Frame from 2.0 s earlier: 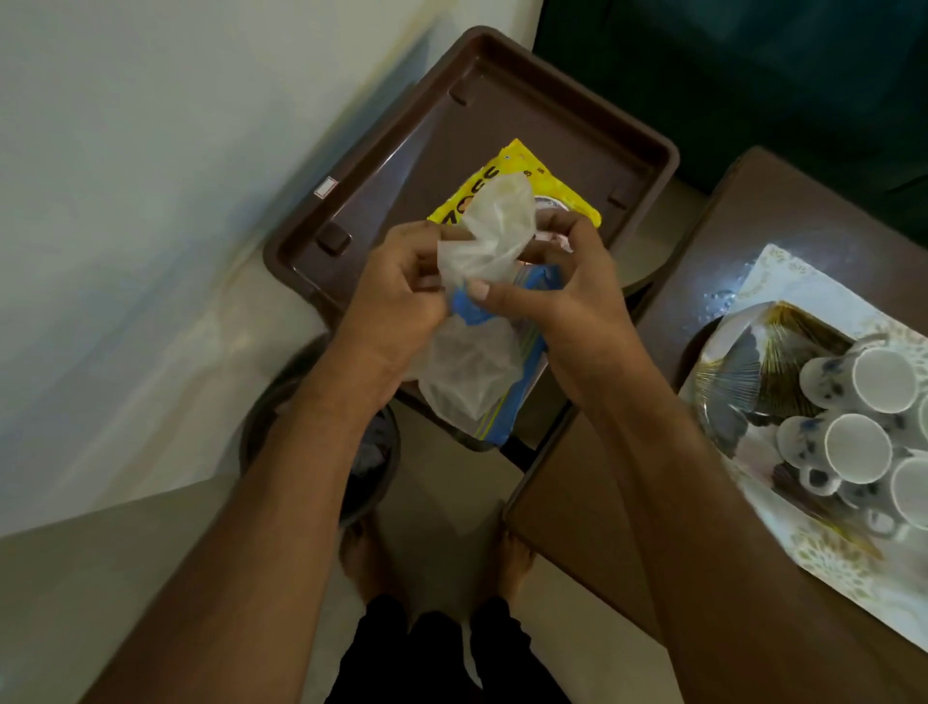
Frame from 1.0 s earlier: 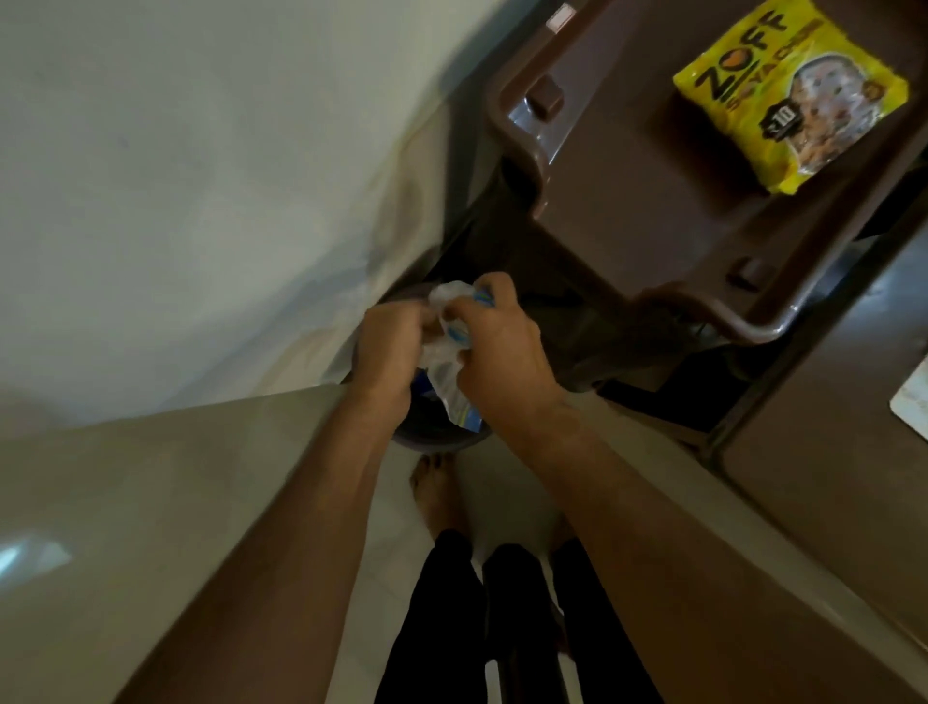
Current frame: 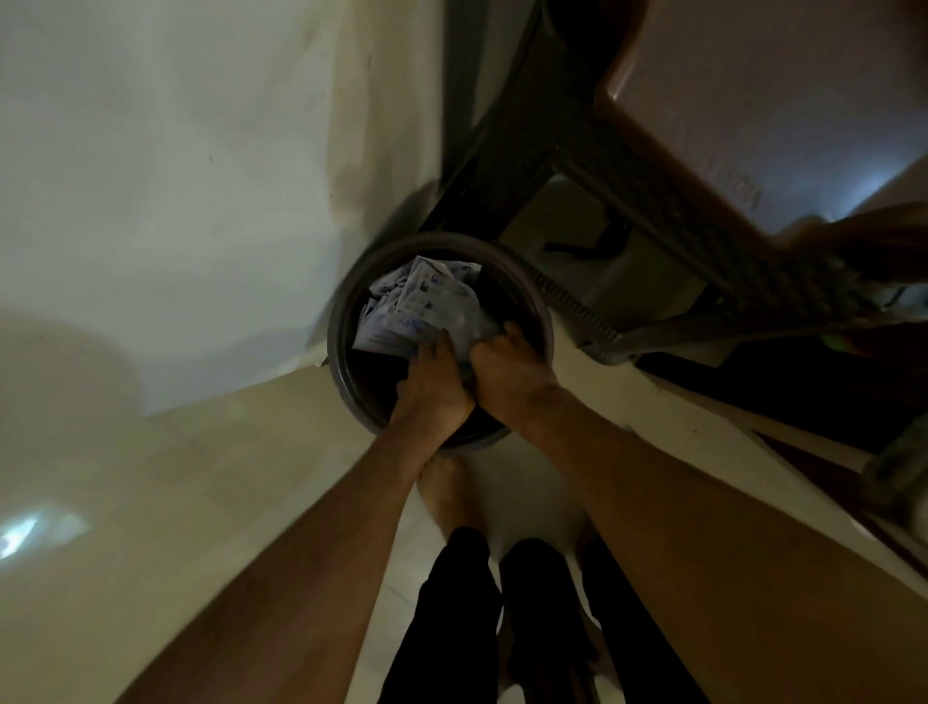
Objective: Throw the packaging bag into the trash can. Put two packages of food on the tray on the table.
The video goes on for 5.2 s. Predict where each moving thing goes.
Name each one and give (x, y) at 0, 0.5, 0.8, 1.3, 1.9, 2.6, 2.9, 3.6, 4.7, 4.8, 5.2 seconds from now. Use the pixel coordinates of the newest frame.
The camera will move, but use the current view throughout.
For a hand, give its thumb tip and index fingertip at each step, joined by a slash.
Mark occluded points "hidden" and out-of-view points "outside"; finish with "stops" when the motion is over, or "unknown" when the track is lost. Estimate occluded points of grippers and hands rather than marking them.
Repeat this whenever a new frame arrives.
clear zip bag with blue strip: (467, 356) hidden hidden hidden (547, 310) stops
left hand: (471, 380)/(441, 323) (486, 320)/(422, 244) (690, 122)/outside outside outside outside outside outside outside outside outside
right hand: (472, 361)/(481, 350) (492, 339)/(510, 252) (681, 191)/outside outside outside outside outside outside outside outside outside

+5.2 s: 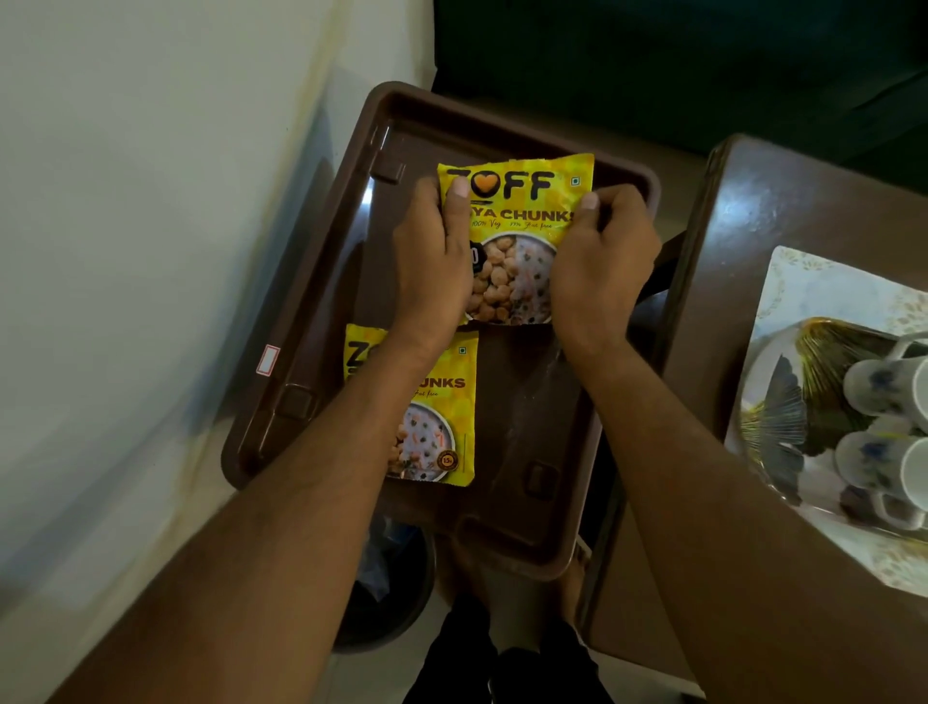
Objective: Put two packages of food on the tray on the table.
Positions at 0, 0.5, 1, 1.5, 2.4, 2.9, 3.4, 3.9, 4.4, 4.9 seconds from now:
yellow soya chunks packet: (425, 406) (425, 406) (426, 400) (429, 392) (418, 388) (554, 391) (782, 392) (809, 386) (773, 398) (758, 404)
yellow soya chunks packet: (515, 240) (498, 259) (523, 276) (527, 301) (569, 344) (743, 373) outside outside outside outside
left hand: (454, 183)/(466, 203) (408, 203)/(410, 203) (423, 343)/(360, 308) (431, 387)/(348, 351) (398, 350)/(386, 338) (564, 349)/(565, 356) (825, 354)/(806, 355) (855, 343)/(841, 342) (818, 366)/(789, 361) (796, 380)/(764, 362)
right hand: (594, 195)/(581, 205) (506, 268)/(538, 231) (528, 279)/(555, 241) (530, 301)/(559, 259) (572, 329)/(574, 307) (748, 359)/(744, 335) outside outside outside outside

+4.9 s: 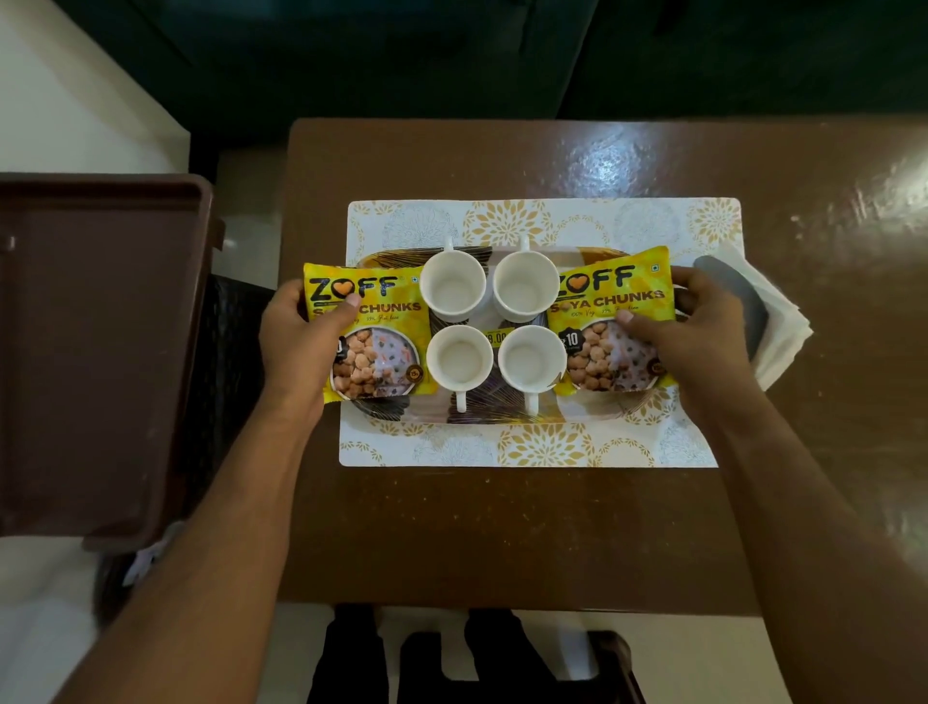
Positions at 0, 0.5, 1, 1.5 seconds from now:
left hand: (358, 299)/(344, 292) (357, 297)/(348, 287) (399, 327)/(357, 263) (407, 340)/(368, 278)
right hand: (619, 312)/(644, 278) (629, 314)/(664, 272) (589, 322)/(618, 273) (582, 330)/(606, 277)

